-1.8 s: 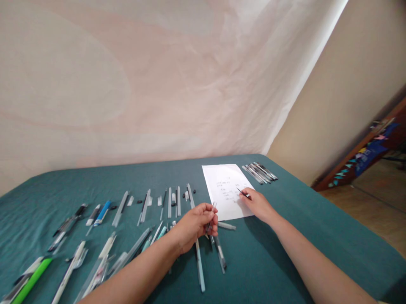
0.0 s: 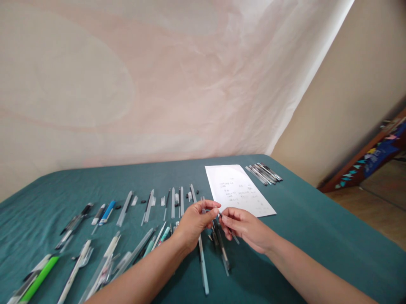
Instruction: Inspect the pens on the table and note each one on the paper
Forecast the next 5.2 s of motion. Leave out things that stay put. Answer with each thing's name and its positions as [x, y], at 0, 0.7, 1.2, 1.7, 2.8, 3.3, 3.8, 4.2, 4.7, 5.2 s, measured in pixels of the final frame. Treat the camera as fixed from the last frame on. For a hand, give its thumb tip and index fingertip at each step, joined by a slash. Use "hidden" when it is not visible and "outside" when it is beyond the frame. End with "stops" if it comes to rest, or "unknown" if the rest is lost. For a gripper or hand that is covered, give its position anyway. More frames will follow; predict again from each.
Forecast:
clear retractable pen: [211, 220] [220, 233] [219, 231] [217, 228] [218, 226] [217, 227] [223, 223] [222, 222] [218, 214] [218, 212]
thin black ink refill: [225, 221] [238, 199] [228, 208] [226, 201] [228, 211] [226, 213] hidden hidden hidden hidden
frosted grey pen grip section: [232, 228] [232, 228] [232, 228] [232, 228] [241, 193] [237, 197] [233, 208] [233, 208] [229, 208] [229, 208]
left hand: [221, 209]/[218, 206] [236, 235]/[241, 233] [228, 217]/[233, 226] [224, 212]/[232, 217] [225, 217]/[233, 227] [225, 219]/[232, 227] [226, 220]/[235, 230] [228, 219]/[230, 227] [222, 213]/[226, 220] [220, 214]/[222, 218]
right hand: [223, 218]/[225, 225] [244, 193]/[240, 194] [230, 210]/[226, 211] [238, 198]/[231, 199] [243, 194]/[241, 192] [238, 202]/[238, 201] [234, 213]/[227, 204] [233, 210]/[231, 210] [239, 204]/[235, 201] [237, 206]/[235, 212]

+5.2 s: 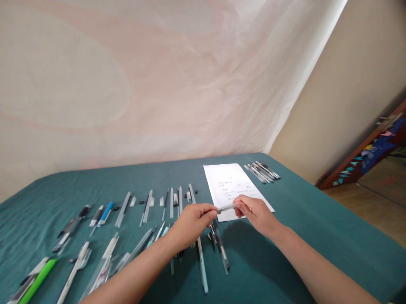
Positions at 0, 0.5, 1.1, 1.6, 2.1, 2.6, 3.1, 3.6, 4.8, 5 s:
clear retractable pen: [217, 211] [214, 212] [217, 211] [216, 211] [213, 211] [207, 198] [188, 207] [192, 212] [195, 210] [203, 213]
frosted grey pen grip section: [228, 207] [225, 209] [227, 208] [226, 209] [223, 210] [219, 207] [192, 227] [195, 232] [203, 226] [212, 225]
left hand: [219, 213]/[221, 217] [217, 211]/[221, 220] [218, 213]/[220, 219] [216, 214]/[220, 217] [211, 212]/[215, 217] [202, 191]/[200, 189] [182, 179]/[180, 199] [189, 185]/[182, 203] [185, 183]/[184, 201] [190, 189]/[190, 203]
right hand: [236, 205]/[234, 211] [234, 209]/[232, 208] [235, 207]/[237, 214] [233, 206]/[237, 218] [231, 210]/[235, 220] [227, 211]/[227, 223] [226, 214]/[229, 226] [224, 215]/[227, 228] [222, 227]/[223, 235] [215, 234]/[219, 234]

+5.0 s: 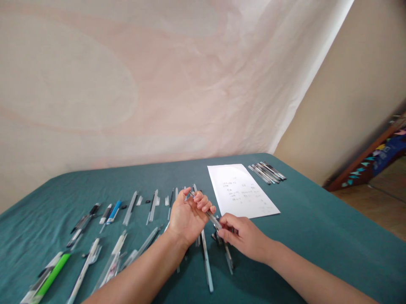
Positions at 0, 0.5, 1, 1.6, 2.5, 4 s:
clear retractable pen: [207, 212] [219, 208] [217, 220] [218, 213] [223, 205] [221, 194]
frosted grey pen grip section: [217, 224] [230, 205] [229, 217] [229, 211] [236, 203] [234, 197]
left hand: [195, 189]/[195, 202] [217, 209]/[218, 218] [217, 217]/[212, 231] [218, 211]/[215, 226] [212, 202]/[214, 214] [205, 193]/[203, 187]
right hand: [220, 234]/[223, 234] [239, 205]/[238, 209] [235, 219]/[233, 221] [236, 210]/[241, 220] [244, 203]/[245, 212] [242, 200]/[239, 200]

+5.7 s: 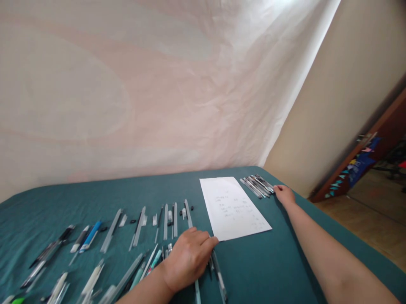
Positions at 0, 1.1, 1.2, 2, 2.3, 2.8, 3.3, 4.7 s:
clear pen with black grip: [219, 274] [219, 274] [219, 274] [219, 274] [219, 274] [219, 274] [219, 274] [202, 251]
slim ink refill with clear end: hidden hidden hidden [218, 272] [218, 272] [218, 272] [218, 272] [229, 273]
left hand: [209, 246]/[219, 244] [202, 230]/[208, 226] [198, 233]/[204, 230] [207, 261]/[212, 265] [204, 257]/[209, 263] [211, 270]/[215, 271] [205, 251]/[210, 251] [200, 221]/[201, 230]
right hand: [276, 186]/[278, 184] [209, 250]/[221, 252] [207, 257]/[218, 254] [216, 237]/[219, 243] [216, 237]/[218, 243] [217, 236]/[218, 242] [218, 235]/[220, 241] [217, 253]/[222, 250]

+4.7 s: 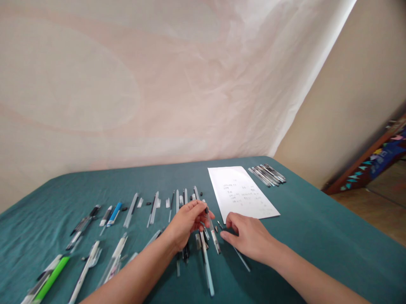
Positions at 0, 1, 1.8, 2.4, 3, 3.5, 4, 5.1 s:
clear pen with black grip: [211, 227] [213, 258] [210, 254] [208, 239] [202, 238] [203, 240] stops
slim ink refill with clear end: [236, 250] [235, 206] [231, 212] [218, 205] hidden hidden hidden hidden
small pen tip cone: [216, 230] hidden hidden hidden [230, 216] [226, 224] stops
left hand: [209, 204]/[209, 211] [226, 233]/[232, 234] [224, 230]/[230, 234] [214, 213]/[222, 214] [219, 222]/[227, 230] [219, 225]/[225, 231] [220, 226]/[222, 229] [220, 225]/[221, 230]
right hand: [225, 232]/[230, 231] [241, 199]/[237, 197] [235, 211]/[231, 210] [215, 238]/[212, 238] [234, 216]/[232, 217] [228, 225]/[227, 225] [229, 225]/[228, 232] [227, 227]/[227, 231]

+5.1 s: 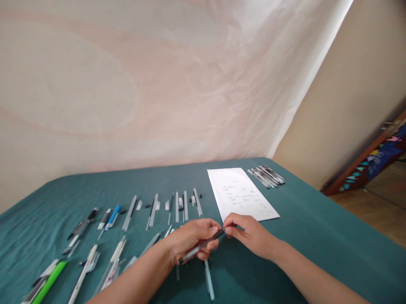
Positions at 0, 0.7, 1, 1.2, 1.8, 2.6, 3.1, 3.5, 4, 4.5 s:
clear pen with black grip: [203, 245] [210, 219] [212, 222] [213, 217] [213, 216] [232, 195] [254, 207] [255, 203] [257, 205] [254, 203]
small pen tip cone: [225, 229] [232, 213] hidden hidden hidden hidden [232, 200] [238, 204] [236, 205] [234, 206]
left hand: [220, 227]/[220, 233] [210, 215]/[212, 230] [211, 219]/[209, 236] [211, 218]/[209, 230] [208, 217]/[208, 228] [210, 238]/[211, 217] [214, 240]/[221, 235] [212, 238]/[219, 239] [211, 238]/[218, 243] [211, 238]/[217, 242]
right hand: [227, 229]/[226, 233] [234, 214]/[233, 213] [235, 216]/[232, 219] [236, 214]/[234, 220] [235, 213]/[238, 225] [238, 204]/[236, 203] [240, 201]/[236, 199] [247, 200]/[244, 203] [251, 197]/[250, 205] [243, 197]/[241, 203]

